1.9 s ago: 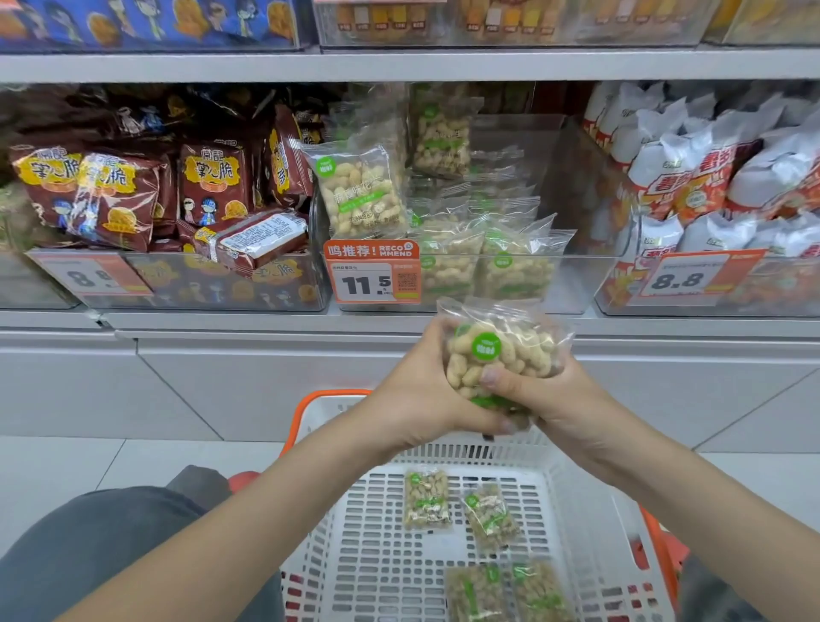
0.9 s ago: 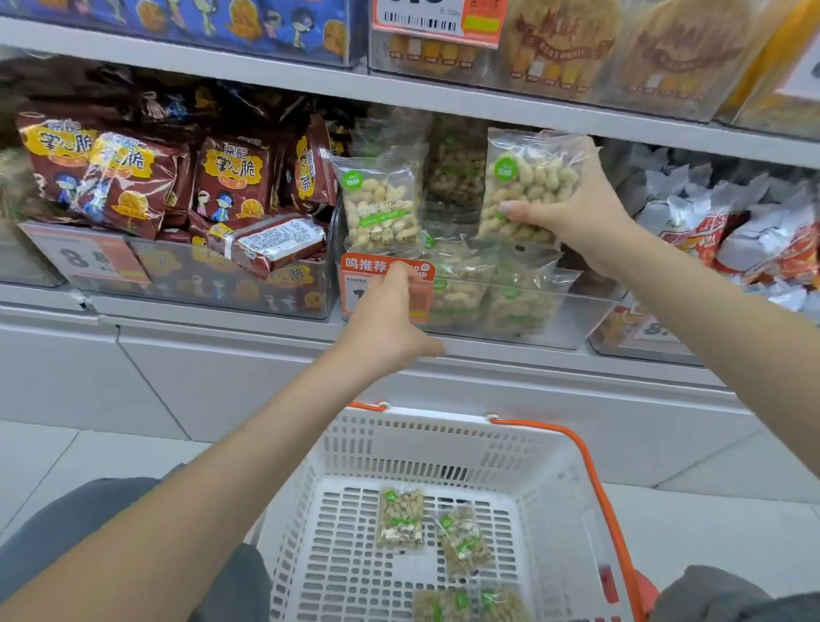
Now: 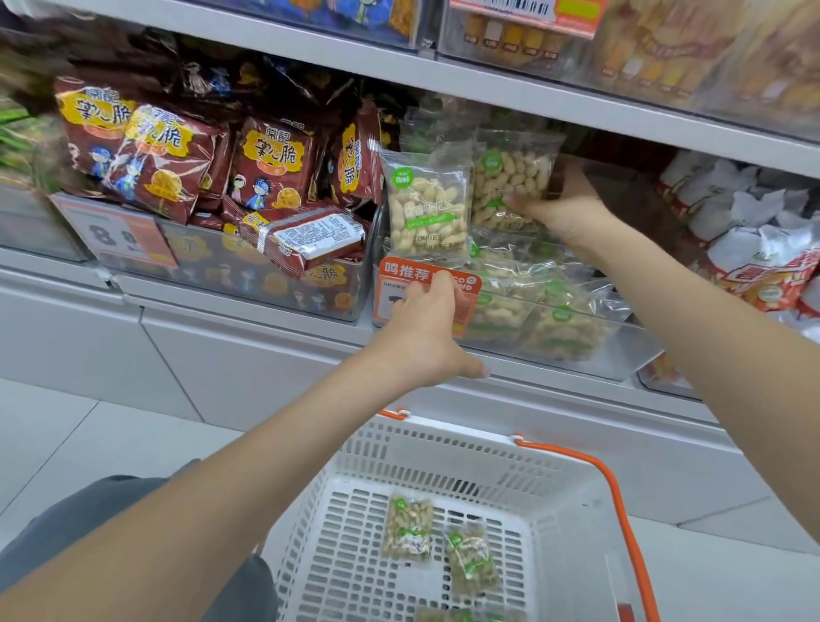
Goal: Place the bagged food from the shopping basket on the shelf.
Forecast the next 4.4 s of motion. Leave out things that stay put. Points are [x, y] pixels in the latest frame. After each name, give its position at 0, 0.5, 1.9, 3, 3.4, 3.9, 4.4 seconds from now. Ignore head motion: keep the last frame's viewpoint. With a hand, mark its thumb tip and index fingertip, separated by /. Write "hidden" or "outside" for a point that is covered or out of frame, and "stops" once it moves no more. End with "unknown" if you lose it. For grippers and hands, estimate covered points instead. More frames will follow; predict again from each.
clear nut bag with green label: [409, 527] [409, 527] [423, 534] [523, 363] [549, 362] [595, 219] [516, 189]
clear nut bag with green label: [471, 559] [471, 559] [464, 554] [587, 398] [587, 421] [655, 236] [525, 205]
left hand: [494, 368]/[461, 303] [459, 401]/[452, 350] [425, 550]/[406, 540] [584, 479]/[544, 360] [563, 485]/[549, 384] [502, 339]/[458, 286] [491, 330]/[451, 282]
right hand: [495, 195]/[542, 166] [574, 271]/[607, 245] [449, 558]/[477, 545] [531, 438]/[538, 337] [540, 479]/[513, 387] [589, 256]/[621, 218] [492, 208]/[527, 175]

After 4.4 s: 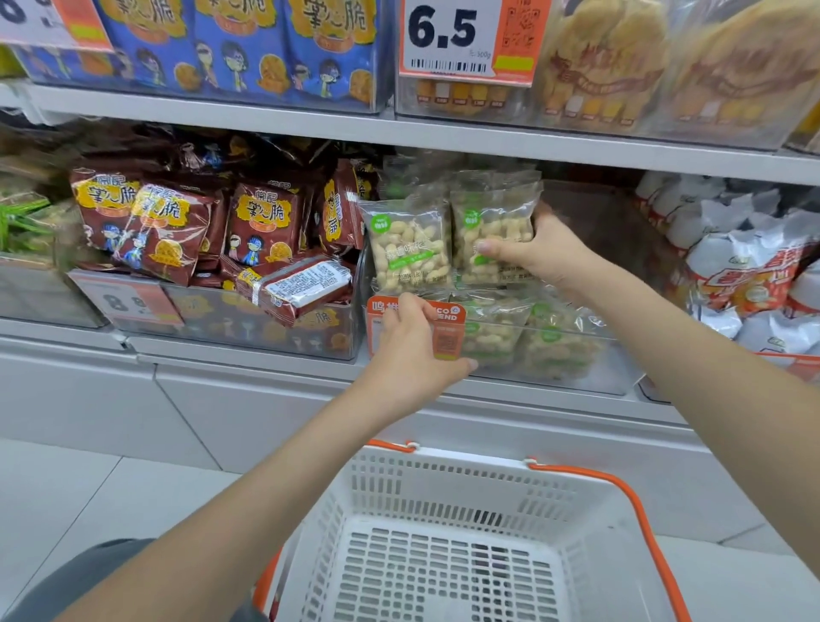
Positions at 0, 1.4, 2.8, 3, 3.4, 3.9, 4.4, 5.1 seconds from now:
clear nut bag with green label: [496, 237] [481, 236] hidden hidden hidden [501, 206] stops
clear nut bag with green label: hidden hidden outside outside outside [496, 365] [424, 246] [409, 254]
clear nut bag with green label: hidden hidden outside outside outside [600, 436] [509, 245] [492, 260]
left hand: [479, 358]/[436, 315] [416, 295]/[392, 257] outside outside outside [482, 415]/[489, 363] [418, 268]/[397, 235] [400, 281]/[370, 233]
right hand: [466, 243]/[502, 206] [487, 290]/[451, 261] outside outside outside [606, 401]/[581, 404] [500, 253]/[523, 235] [488, 265]/[516, 248]

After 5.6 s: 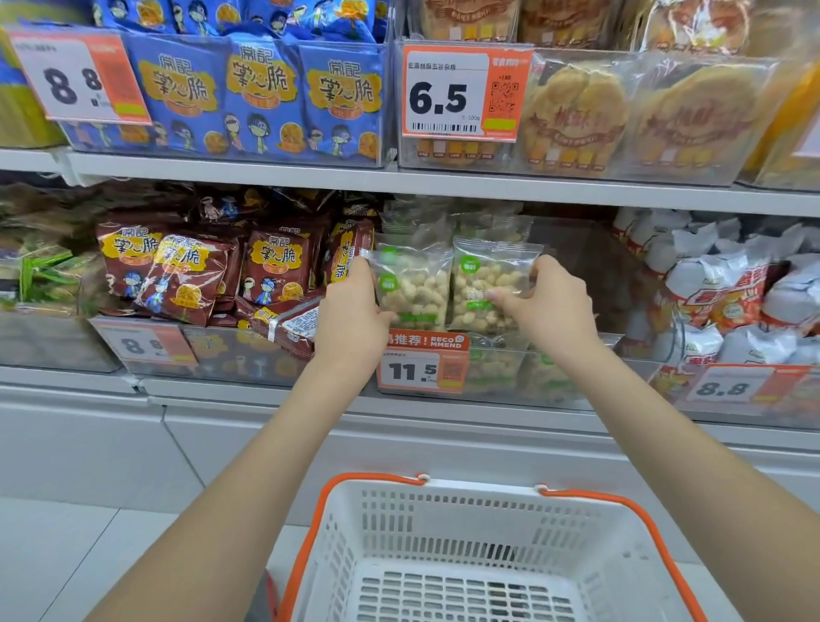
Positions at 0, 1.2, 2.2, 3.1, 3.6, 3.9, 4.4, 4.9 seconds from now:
left hand: [391, 306]/[373, 283] [428, 308]/[412, 296] [483, 369]/[469, 338] [462, 366]/[450, 289] [477, 370]/[460, 293] [482, 366]/[478, 293] [479, 360]/[483, 289] [478, 361]/[482, 289]
right hand: [486, 286]/[526, 285] [495, 286]/[526, 283] [485, 305]/[523, 296] [478, 311]/[490, 258] [579, 247]/[595, 226] [581, 263]/[550, 299] [558, 228]/[551, 258] [528, 218]/[518, 219]

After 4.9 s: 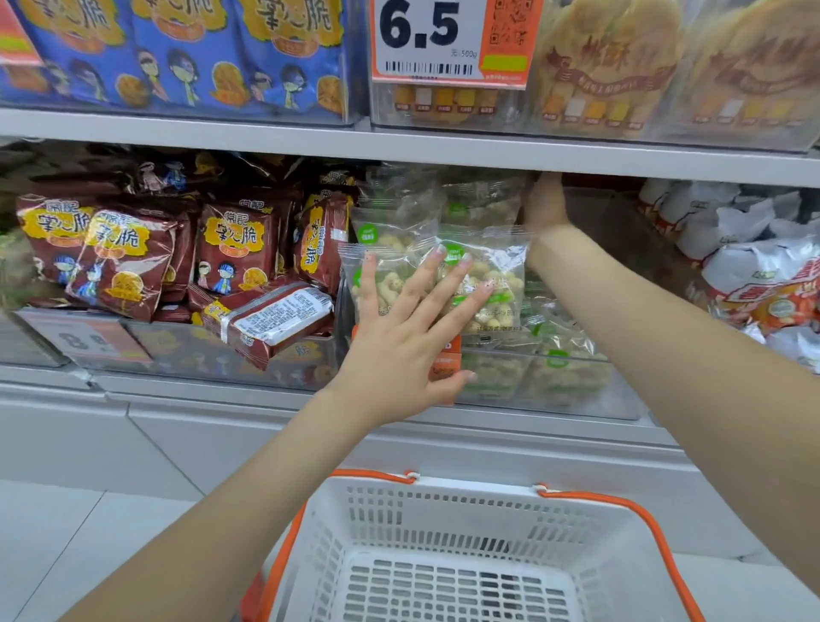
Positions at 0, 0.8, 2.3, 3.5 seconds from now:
left hand: [472, 364]/[479, 280] [472, 363]/[485, 281] [445, 398]/[446, 301] [456, 412]/[468, 319]
right hand: [539, 188]/[526, 188] [532, 145]/[498, 180] [450, 336]/[484, 271] [549, 388]/[594, 319]

